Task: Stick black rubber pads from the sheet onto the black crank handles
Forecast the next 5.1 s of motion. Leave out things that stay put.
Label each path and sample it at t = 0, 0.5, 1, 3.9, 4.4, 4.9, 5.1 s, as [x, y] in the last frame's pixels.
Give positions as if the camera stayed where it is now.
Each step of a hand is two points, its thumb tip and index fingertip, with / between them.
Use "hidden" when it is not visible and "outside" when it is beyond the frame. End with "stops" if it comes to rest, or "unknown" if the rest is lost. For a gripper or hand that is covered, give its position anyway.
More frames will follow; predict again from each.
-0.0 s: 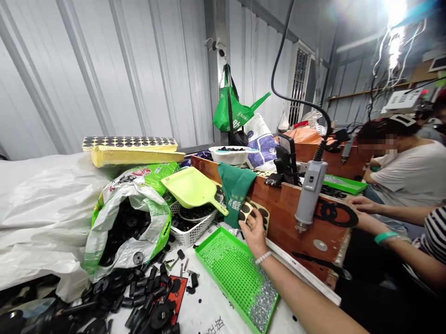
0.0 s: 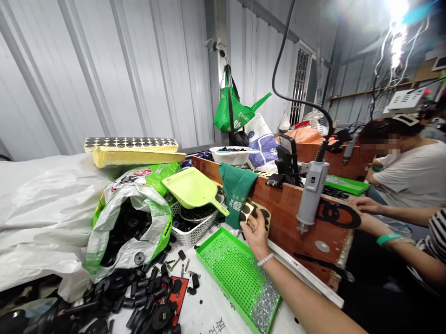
yellow sheet of black round pads: [255, 215] [250, 203] [249, 206] [220, 262] [210, 259] [209, 263] [207, 262]
black round rubber pad: hidden hidden hidden [264, 319] outside hidden hidden
right hand: [240, 220]/[244, 209] [239, 207]/[240, 202] [242, 210]/[243, 208] [256, 299]/[251, 325] outside outside outside

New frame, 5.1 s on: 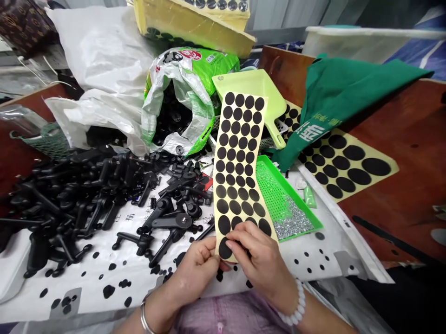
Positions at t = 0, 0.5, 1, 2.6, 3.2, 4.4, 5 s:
yellow sheet of black round pads: [238, 173] [243, 174] [247, 176] [223, 157] [236, 184] [255, 183] [254, 178]
black round rubber pad: [225, 249] [231, 252] [231, 251] hidden [223, 255] [248, 279] [238, 249]
left hand: [230, 258]/[241, 255] [236, 258]/[234, 264] [235, 254]/[242, 251] [167, 228]/[183, 208] [236, 233]/[238, 232] [237, 238]/[242, 235] [149, 194]/[146, 186]
right hand: [233, 239]/[225, 240] [239, 241]/[232, 247] [237, 236]/[233, 245] [263, 87]/[253, 85] [242, 215]/[235, 212] [268, 287]/[257, 296] unknown

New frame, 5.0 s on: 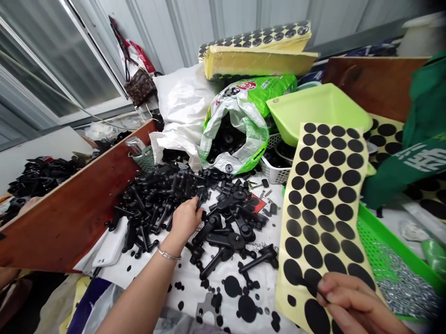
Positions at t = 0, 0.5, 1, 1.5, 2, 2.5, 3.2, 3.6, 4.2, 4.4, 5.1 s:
yellow sheet of black round pads: [325, 213] [325, 213] [325, 213] [325, 213] [325, 213] [325, 213] [325, 213] [325, 213] [328, 217] [335, 216] [334, 215]
black crank handle: [200, 199] [218, 213] [254, 252] [255, 254] [254, 250] [255, 250] [253, 254] [256, 278] hidden hidden hidden
black round rubber pad: [309, 298] [299, 270] [271, 258] [267, 254] [264, 250] [262, 249] [258, 252] [264, 273] hidden hidden hidden
left hand: [202, 206]/[200, 198] [222, 216]/[220, 201] [262, 268]/[260, 231] [265, 268]/[261, 232] [263, 257]/[259, 233] [260, 255]/[258, 234] [256, 261]/[255, 237] [254, 257]/[257, 253] [284, 294]/[279, 266] [307, 291]/[289, 262] [320, 302]/[313, 281]

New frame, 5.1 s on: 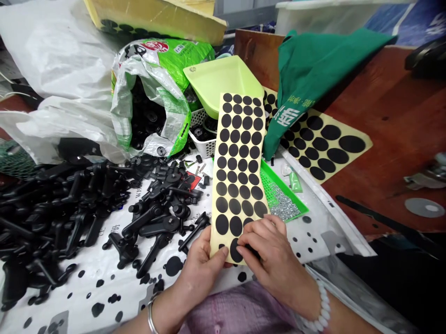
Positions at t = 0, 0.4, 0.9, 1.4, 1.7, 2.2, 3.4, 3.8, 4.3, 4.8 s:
black crank handle: hidden hidden hidden hidden hidden hidden hidden hidden [68, 224] [122, 239]
black round rubber pad: [237, 250] [236, 251] [235, 253] [244, 258] [226, 252] [222, 251] [224, 279] [221, 269] [218, 257] [215, 245]
left hand: [233, 245]/[232, 231] [233, 246]/[232, 234] [233, 245]/[230, 232] [224, 245]/[224, 232] [216, 243]/[216, 231] [233, 249]/[225, 237] [234, 238]/[230, 234] [174, 237]/[175, 231] [84, 228]/[74, 214] [122, 234]/[132, 210]
right hand: [244, 242]/[240, 248] [244, 240]/[236, 245] [246, 242]/[237, 247] [261, 262]/[254, 266] [235, 247]/[239, 257] [231, 247]/[232, 259] [239, 289]/[230, 297] unknown

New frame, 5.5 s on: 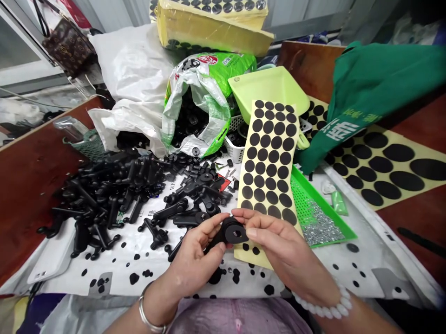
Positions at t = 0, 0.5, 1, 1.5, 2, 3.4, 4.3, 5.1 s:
black crank handle: [219, 237] [221, 238] [224, 233] [225, 231] [229, 230] stops
left hand: [229, 243]/[232, 214] [230, 246]/[234, 215] [231, 236]/[232, 214] [232, 237]/[233, 215] [234, 235]/[230, 215] [233, 239]/[231, 216] [233, 232]/[233, 218] [234, 233]/[231, 219]
right hand: [246, 228]/[246, 239] [244, 228]/[246, 240] [243, 227]/[245, 238] [242, 226]/[242, 236] [250, 221]/[245, 224] [245, 224]/[246, 233] [245, 223]/[245, 230] [246, 222]/[243, 228]

